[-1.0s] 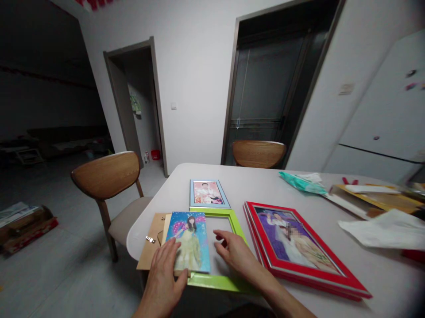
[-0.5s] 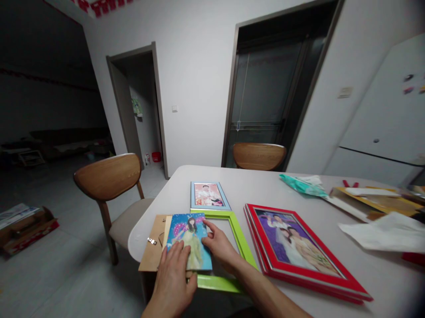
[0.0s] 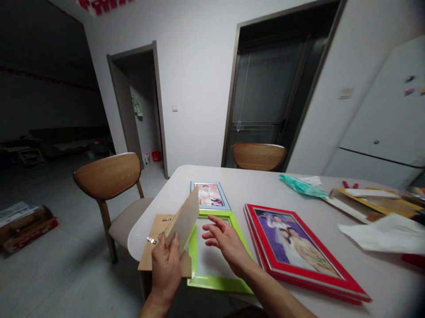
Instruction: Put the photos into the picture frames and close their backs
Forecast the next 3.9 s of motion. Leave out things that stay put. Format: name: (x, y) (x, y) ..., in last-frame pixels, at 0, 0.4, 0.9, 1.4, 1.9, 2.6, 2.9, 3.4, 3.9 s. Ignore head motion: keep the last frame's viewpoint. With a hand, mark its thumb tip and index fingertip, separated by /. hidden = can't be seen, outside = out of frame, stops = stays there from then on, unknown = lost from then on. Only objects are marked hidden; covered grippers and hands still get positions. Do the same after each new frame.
photo of girl in yellow dress: (184, 221) (216, 236) (220, 243) (216, 245) (219, 243) hidden hidden hidden hidden
larger brown backing board with stand: (163, 240) (163, 240) (163, 240) (163, 240) (164, 242) (211, 242) stops
left hand: (178, 235)/(179, 226) (196, 245)/(190, 230) (207, 276)/(208, 252) (207, 275)/(210, 256) (155, 276)/(161, 248) (205, 277)/(208, 256) (209, 271)/(211, 260) (210, 295)/(209, 269) (210, 293)/(208, 272)
right hand: (207, 224)/(207, 216) (229, 225)/(225, 214) (231, 229)/(223, 222) (227, 230)/(229, 227) (180, 261)/(181, 244) (234, 268)/(224, 248) (235, 269)/(225, 251) (228, 251)/(221, 240) (228, 241)/(226, 243)

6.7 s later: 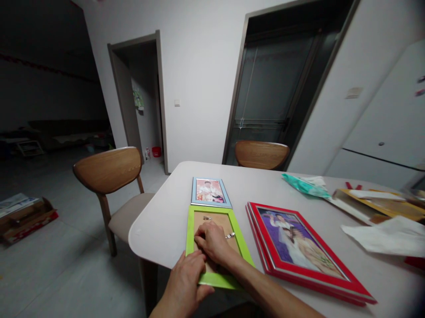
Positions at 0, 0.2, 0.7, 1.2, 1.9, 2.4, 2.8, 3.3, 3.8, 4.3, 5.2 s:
green picture frame: (217, 244) (217, 244) (217, 244) (217, 244) (220, 251) (224, 221) (267, 220) (298, 236) (300, 241) stops
photo of girl in yellow dress: hidden hidden hidden hidden hidden hidden (266, 216) (295, 233) (298, 237) stops
larger brown backing board with stand: (216, 238) (216, 238) (216, 238) (216, 238) (217, 247) (226, 218) hidden hidden hidden hidden hidden
light blue picture frame: (211, 192) (211, 192) (211, 192) (211, 192) (211, 192) (211, 192) (211, 192) (211, 192) (212, 190) (214, 216) (204, 212)
photo of person in white on pink: (210, 191) (210, 191) (210, 191) (210, 191) (210, 191) (210, 191) (210, 191) (210, 191) (212, 188) (214, 213) (198, 208)
left hand: (208, 291)/(210, 260) (210, 291)/(211, 258) (208, 294)/(209, 255) (208, 291)/(208, 255) (222, 309)/(221, 274) (224, 254)/(220, 246) (258, 235)/(232, 209) (281, 265)/(272, 239) (213, 241)/(211, 224) (215, 255)/(211, 229) (212, 241)/(206, 230)
right hand: (199, 236)/(196, 239) (201, 239)/(196, 241) (208, 217)/(206, 218) (209, 214)/(210, 214) (218, 211)/(216, 215) (235, 228)/(229, 222) (290, 221)/(283, 208) (322, 232)/(311, 220) (211, 211)/(208, 203) (222, 239)/(211, 227) (231, 224)/(226, 213)

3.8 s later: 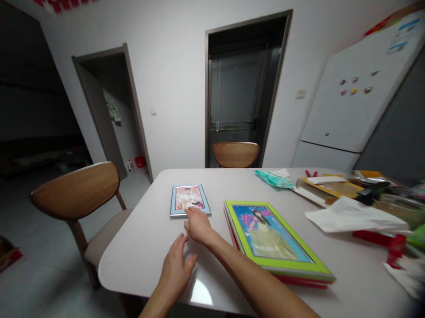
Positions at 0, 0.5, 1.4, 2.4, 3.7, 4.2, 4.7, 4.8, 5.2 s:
light blue picture frame: (189, 200) (191, 227) (172, 230) (184, 249) stops
photo of person in white on pink: (189, 198) (192, 225) (170, 224) hidden hidden hidden hidden hidden hidden
left hand: (191, 256)/(189, 237) (193, 272)/(189, 243) (180, 261)/(175, 250) (173, 291)/(173, 268) (174, 293)/(177, 283) (174, 294)/(177, 282) (177, 296)/(180, 286) (177, 297)/(180, 286) (179, 296)/(183, 279)
right hand: (189, 222)/(186, 215) (200, 252)/(188, 241) (204, 235)/(202, 223) (196, 270)/(187, 257) (186, 240)/(182, 235) (200, 233)/(196, 235) (185, 223)/(183, 221) (186, 226)/(183, 221) (195, 259)/(191, 250)

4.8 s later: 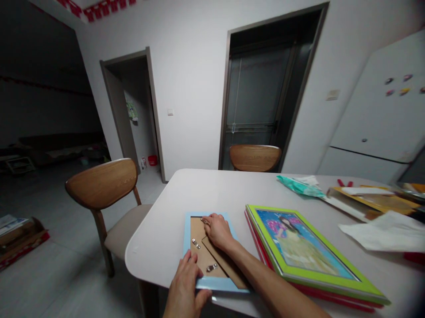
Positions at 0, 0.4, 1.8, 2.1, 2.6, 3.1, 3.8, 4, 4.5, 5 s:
photo of person in white on pink: hidden hidden hidden hidden (187, 248) (192, 248) (189, 252) (189, 251) (194, 232) (222, 244)
smaller brown backing board with stand: (210, 246) (210, 244) (158, 251) stops
left hand: (201, 292)/(204, 281) (204, 291)/(207, 275) (197, 266)/(193, 243) (212, 258)/(216, 237) (167, 264)/(165, 252) (180, 285)/(187, 258) (181, 283)/(194, 264) (182, 283)/(195, 263) (180, 244)/(181, 233) (206, 283)/(201, 255)
right hand: (208, 224)/(204, 219) (219, 257)/(214, 249) (235, 235)/(235, 215) (229, 233)/(229, 213) (239, 248)/(233, 233) (213, 253)/(205, 240) (210, 258)/(202, 249) (209, 258)/(202, 249) (210, 235)/(205, 234) (234, 225)/(224, 217)

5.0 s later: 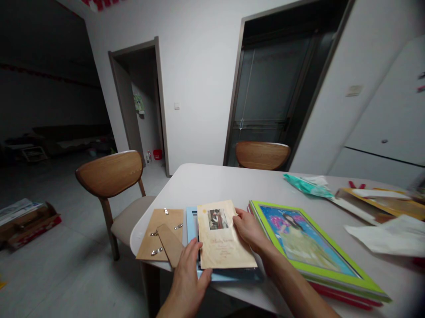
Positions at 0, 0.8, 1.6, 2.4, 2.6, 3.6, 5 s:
photo of person in white on pink: (222, 234) (216, 235) (214, 239) (214, 239) (214, 239) hidden hidden
smaller brown backing board with stand: (163, 234) (163, 234) (163, 234) (162, 234) (162, 234) (211, 236) (205, 236)
left hand: (205, 269)/(201, 244) (208, 284)/(210, 268) (201, 291)/(206, 263) (160, 272)/(164, 244) (146, 265)/(150, 243) (203, 272)/(206, 258) (200, 276)/(204, 261)
right hand: (235, 218)/(225, 210) (226, 219)/(222, 218) (224, 226)/(223, 218) (200, 243)/(197, 230) (170, 260)/(172, 242) (229, 258)/(220, 247) (212, 244)/(205, 242)

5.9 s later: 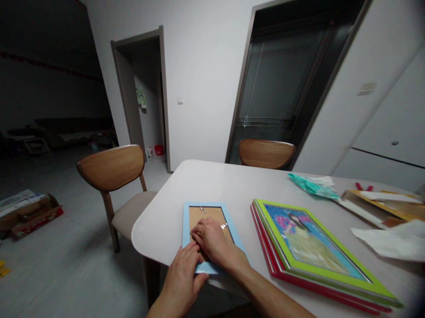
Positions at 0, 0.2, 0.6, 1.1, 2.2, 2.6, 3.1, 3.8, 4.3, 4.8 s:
green picture frame: (311, 245) (311, 245) (311, 245) (311, 245) (311, 245) (311, 245) (311, 245) (263, 215) (222, 201) (215, 200)
light blue picture frame: (211, 235) (211, 235) (211, 235) (211, 235) (217, 243) (264, 231) outside (355, 236) (235, 191) (223, 190)
photo of person in white on pink: hidden hidden hidden hidden hidden hidden (300, 217) (312, 233) (224, 192) (216, 190)
smaller brown backing board with stand: (209, 231) (209, 231) (209, 231) (209, 231) (213, 240) (237, 220) hidden hidden hidden hidden
stack of red picture frames: (313, 287) (313, 287) (313, 287) (313, 287) (313, 287) (313, 287) (314, 285) (316, 282) (224, 220) (218, 216)
left hand: (202, 274)/(206, 254) (202, 273)/(206, 255) (201, 279)/(204, 258) (201, 279)/(202, 253) (204, 285)/(209, 265) (218, 261)/(213, 257) (310, 251)/(256, 201) (292, 270)/(278, 235) (202, 218)/(201, 196) (196, 219)/(193, 198)
right hand: (196, 232)/(195, 240) (194, 235)/(192, 242) (204, 212)/(203, 214) (204, 208)/(206, 209) (233, 233)/(225, 226) (239, 230)/(227, 224) (330, 226)/(320, 206) (356, 251)/(333, 242) (242, 201)/(235, 199) (234, 198)/(229, 197)

